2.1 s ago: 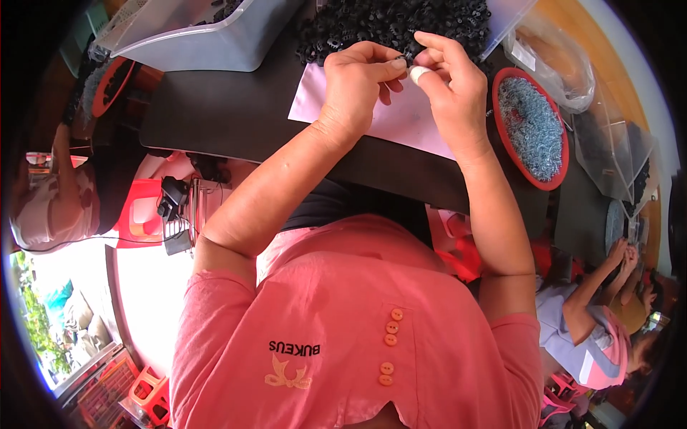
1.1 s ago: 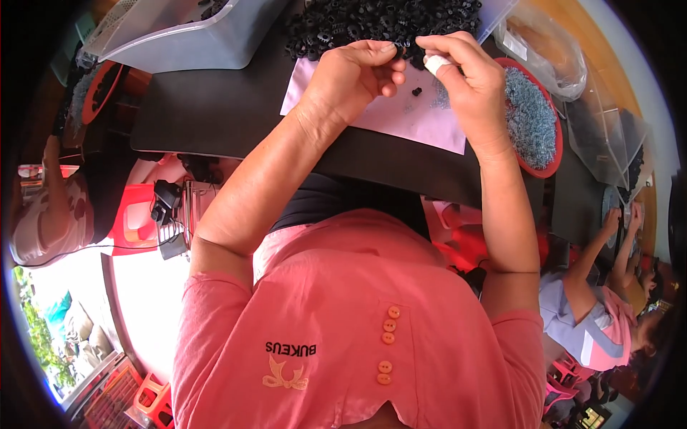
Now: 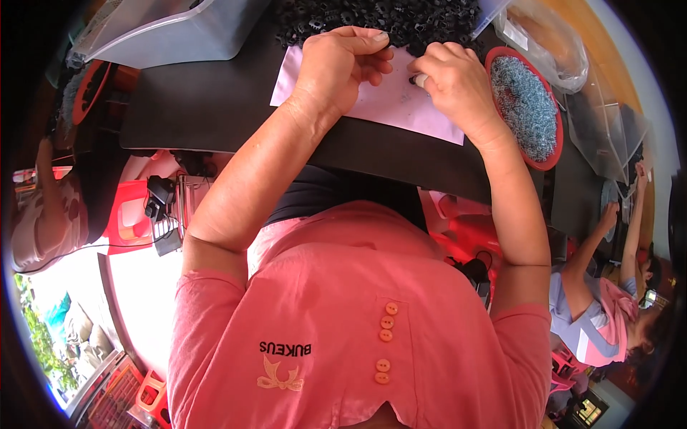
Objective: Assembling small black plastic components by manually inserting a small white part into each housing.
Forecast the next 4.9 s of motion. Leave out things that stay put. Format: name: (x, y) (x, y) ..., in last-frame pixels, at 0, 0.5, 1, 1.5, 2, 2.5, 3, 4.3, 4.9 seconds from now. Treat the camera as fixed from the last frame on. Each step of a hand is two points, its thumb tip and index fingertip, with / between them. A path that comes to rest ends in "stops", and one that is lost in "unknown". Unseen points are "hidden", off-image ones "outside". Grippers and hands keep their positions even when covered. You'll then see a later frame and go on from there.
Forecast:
small black plastic clip piece: (386, 38) (378, 29) (370, 25) (396, 35) (397, 43) (402, 44) (400, 47) hidden hidden
small black plastic clip piece: (413, 79) (401, 68) hidden hidden hidden hidden hidden hidden hidden
left hand: (377, 33)/(385, 40) (372, 29)/(375, 31) (359, 21)/(364, 24) (385, 32)/(392, 31) (394, 41)/(398, 41) (395, 47)/(397, 46) (393, 53)/(392, 49) (384, 32)/(387, 35) (387, 82)/(384, 68)
right hand: (425, 76)/(422, 73) (408, 75)/(408, 70) (357, 85)/(355, 77) (427, 36)/(418, 33) (418, 42)/(416, 43) (417, 48)/(411, 39) (409, 54)/(414, 55) (410, 52)/(412, 17) (469, 60)/(473, 41)

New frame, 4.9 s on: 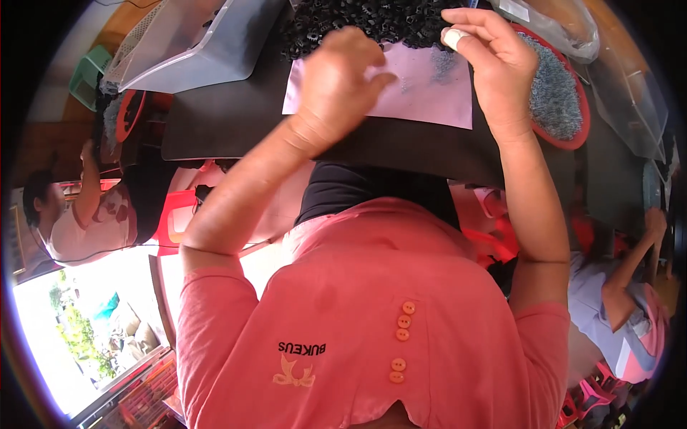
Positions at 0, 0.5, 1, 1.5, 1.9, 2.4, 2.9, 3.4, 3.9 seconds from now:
small black plastic clip piece: hidden hidden hidden hidden (389, 52) (401, 58) (413, 55) (410, 64) (349, 63)
left hand: (381, 76)/(373, 63) (399, 80)/(394, 76) (386, 50)/(376, 41) outside (358, 44)/(357, 39) (399, 58)/(398, 45) (410, 46)/(411, 52) (411, 71)/(409, 63) (346, 65)/(348, 63)
right hand: (453, 37)/(451, 17) (414, 57)/(407, 51) (427, 54)/(416, 38) (439, 48)/(431, 33) (437, 49)/(427, 34) (440, 46)/(432, 32) (437, 47)/(429, 31) (422, 55)/(413, 37) (394, 58)/(391, 53)

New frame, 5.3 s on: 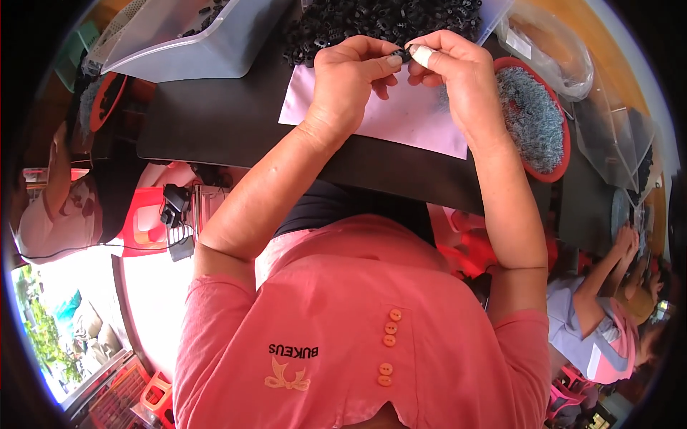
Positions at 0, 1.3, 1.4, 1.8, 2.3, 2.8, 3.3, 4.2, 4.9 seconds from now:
small black plastic clip piece: (400, 56) (396, 62) (396, 62) (397, 60) (398, 70) hidden hidden hidden hidden
left hand: (397, 57)/(398, 55) (393, 67)/(392, 63) (392, 66)/(391, 63) (389, 58)/(391, 61) (394, 67)/(392, 67) (357, 18)/(358, 23) (364, 52)/(359, 42) (431, 43)/(418, 48) (417, 72)/(408, 63)
right hand: (420, 51)/(408, 50) (407, 68)/(404, 58) (406, 68)/(402, 59) (413, 68)/(409, 39) (404, 79)/(392, 55) (420, 60)/(440, 21) (474, 55)/(475, 43) (472, 57)/(469, 43) (430, 66)/(424, 49)

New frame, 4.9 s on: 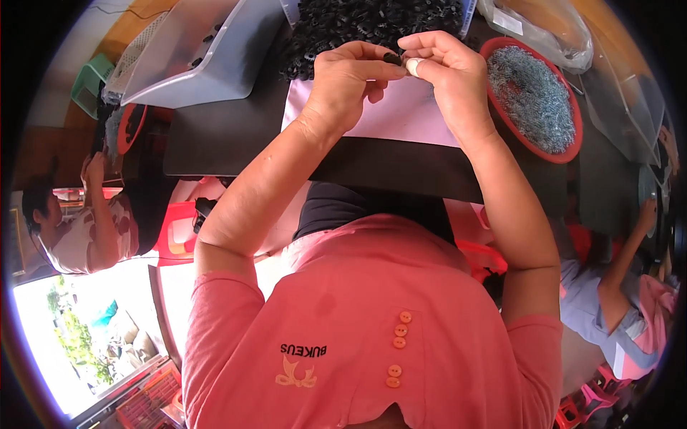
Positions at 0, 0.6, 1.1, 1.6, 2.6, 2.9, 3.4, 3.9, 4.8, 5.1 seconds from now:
small black plastic clip piece: (392, 59) (378, 84) (375, 100) (377, 116) (330, 59) (345, 62) (380, 77) (381, 86) (375, 86) (374, 87)
left hand: (400, 68)/(391, 61) (382, 94)/(374, 88) (375, 104)/(372, 99) (379, 121)/(375, 118) (328, 62)/(330, 64) (345, 65)/(345, 64) (375, 79)/(376, 79) (377, 86)/(380, 83) (377, 91)/(377, 84) (375, 92)/(374, 88)
right hand: (412, 60)/(403, 44) (392, 74)/(377, 63) (387, 94)/(373, 82) (374, 67)/(364, 64) (376, 91)/(370, 85) (376, 91)/(367, 88) (400, 67)/(385, 58) (396, 77)/(380, 64) (391, 81)/(372, 67) (391, 85)/(368, 74)

